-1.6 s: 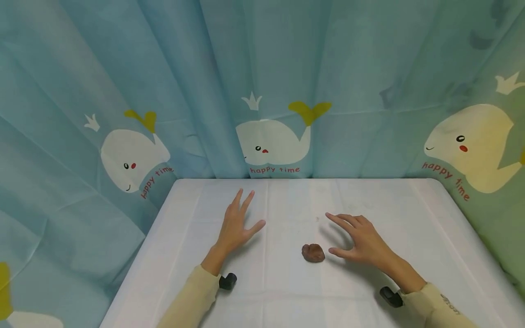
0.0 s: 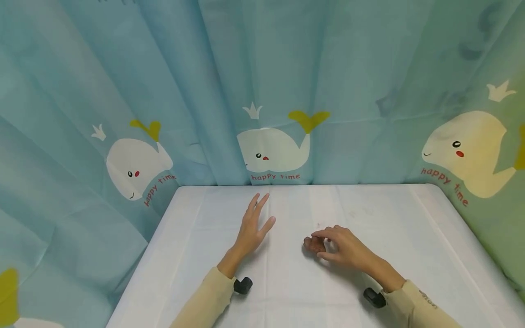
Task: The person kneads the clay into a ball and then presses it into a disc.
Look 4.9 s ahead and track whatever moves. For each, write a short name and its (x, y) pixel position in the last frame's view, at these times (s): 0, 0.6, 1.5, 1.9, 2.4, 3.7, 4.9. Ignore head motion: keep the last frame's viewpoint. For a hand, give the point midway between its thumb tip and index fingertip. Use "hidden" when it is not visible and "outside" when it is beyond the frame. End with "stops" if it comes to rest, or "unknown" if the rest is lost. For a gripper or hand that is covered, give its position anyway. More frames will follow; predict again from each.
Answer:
brown lump of clay: (314, 244) (305, 228) (302, 227) (304, 226) (306, 231) (301, 230) hidden
left hand: (271, 206) (288, 196) (289, 193) (294, 196) (297, 195) (291, 195) (301, 201)
right hand: (315, 247) (306, 231) (300, 214) (307, 196) (316, 198) (308, 200) (312, 194)

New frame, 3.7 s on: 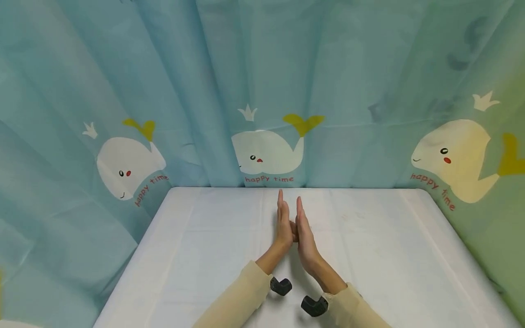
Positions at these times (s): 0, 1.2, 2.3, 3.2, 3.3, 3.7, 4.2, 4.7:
left hand: (284, 197) (295, 203) (290, 197) (285, 190) (282, 188) (289, 185) (297, 194) (284, 189)
right hand: (302, 202) (305, 197) (309, 191) (308, 187) (302, 192) (300, 200) (315, 188) (299, 190)

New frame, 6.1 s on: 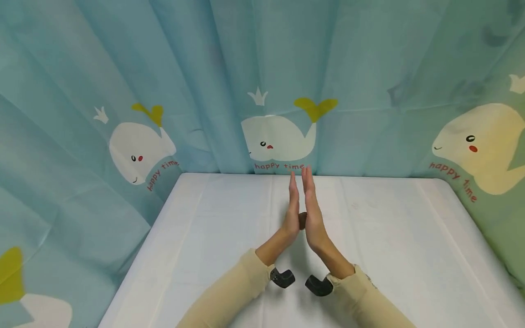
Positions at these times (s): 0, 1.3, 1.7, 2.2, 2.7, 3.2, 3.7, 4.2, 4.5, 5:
brown lump of clay: (303, 220) hidden hidden (307, 221) (312, 221) (310, 220) (304, 221) (313, 221) (305, 222) (311, 218)
left hand: (293, 178) (304, 175) (306, 175) (299, 178) (301, 181) (304, 180) (298, 174) (307, 182) (297, 177) (301, 176)
right hand: (309, 177) (318, 179) (320, 181) (317, 182) (322, 176) (321, 171) (313, 182) (327, 175) (315, 183) (323, 174)

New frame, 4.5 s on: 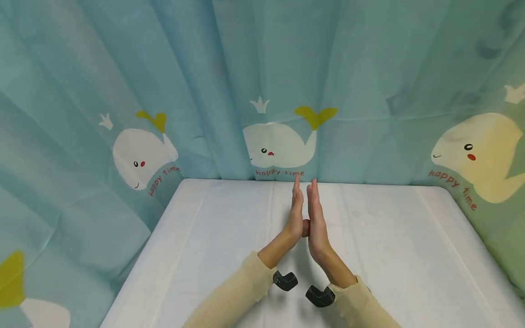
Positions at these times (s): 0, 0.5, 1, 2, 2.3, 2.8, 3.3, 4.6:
left hand: (297, 182) (302, 181) (305, 186) (298, 184) (308, 191) (297, 185) (307, 186) (305, 184)
right hand: (315, 188) (323, 180) (319, 178) (312, 190) (324, 181) (310, 192) (321, 184) (319, 187)

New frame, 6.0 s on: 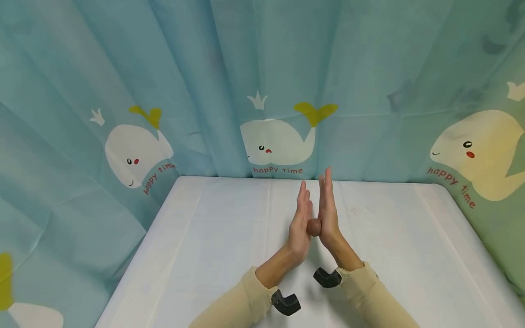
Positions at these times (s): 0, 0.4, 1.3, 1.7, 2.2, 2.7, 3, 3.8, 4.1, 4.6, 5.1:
brown lump of clay: (314, 227) (305, 231) (297, 231) (308, 231) (306, 235) (303, 234) (312, 231) (315, 229) (304, 232) (313, 229) (306, 230)
left hand: (303, 189) (295, 188) (284, 180) (301, 190) (299, 189) (294, 185) (303, 191) (307, 189) (294, 180) (307, 188) (296, 181)
right hand: (329, 177) (313, 188) (306, 193) (320, 185) (317, 190) (312, 197) (323, 187) (326, 184) (309, 196) (324, 182) (310, 190)

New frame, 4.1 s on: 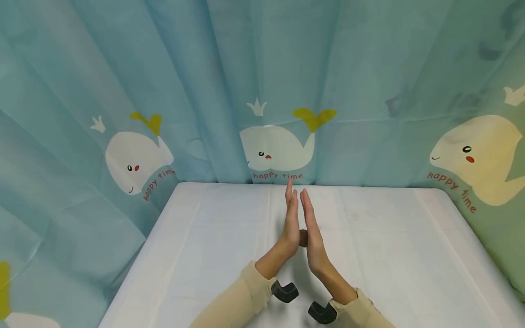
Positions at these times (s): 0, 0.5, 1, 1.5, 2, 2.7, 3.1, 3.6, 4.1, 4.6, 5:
brown lump of clay: (304, 238) (312, 234) (306, 235) (314, 234) (307, 235) (300, 235) (305, 232) (309, 233) (301, 236) (300, 238) (306, 237)
left hand: (294, 185) (306, 193) (295, 186) (306, 191) (299, 193) (290, 190) (293, 190) (299, 192) (295, 192) (293, 190) (300, 194)
right hand: (309, 201) (323, 187) (310, 195) (321, 191) (316, 192) (308, 197) (314, 190) (321, 187) (308, 194) (306, 200) (318, 189)

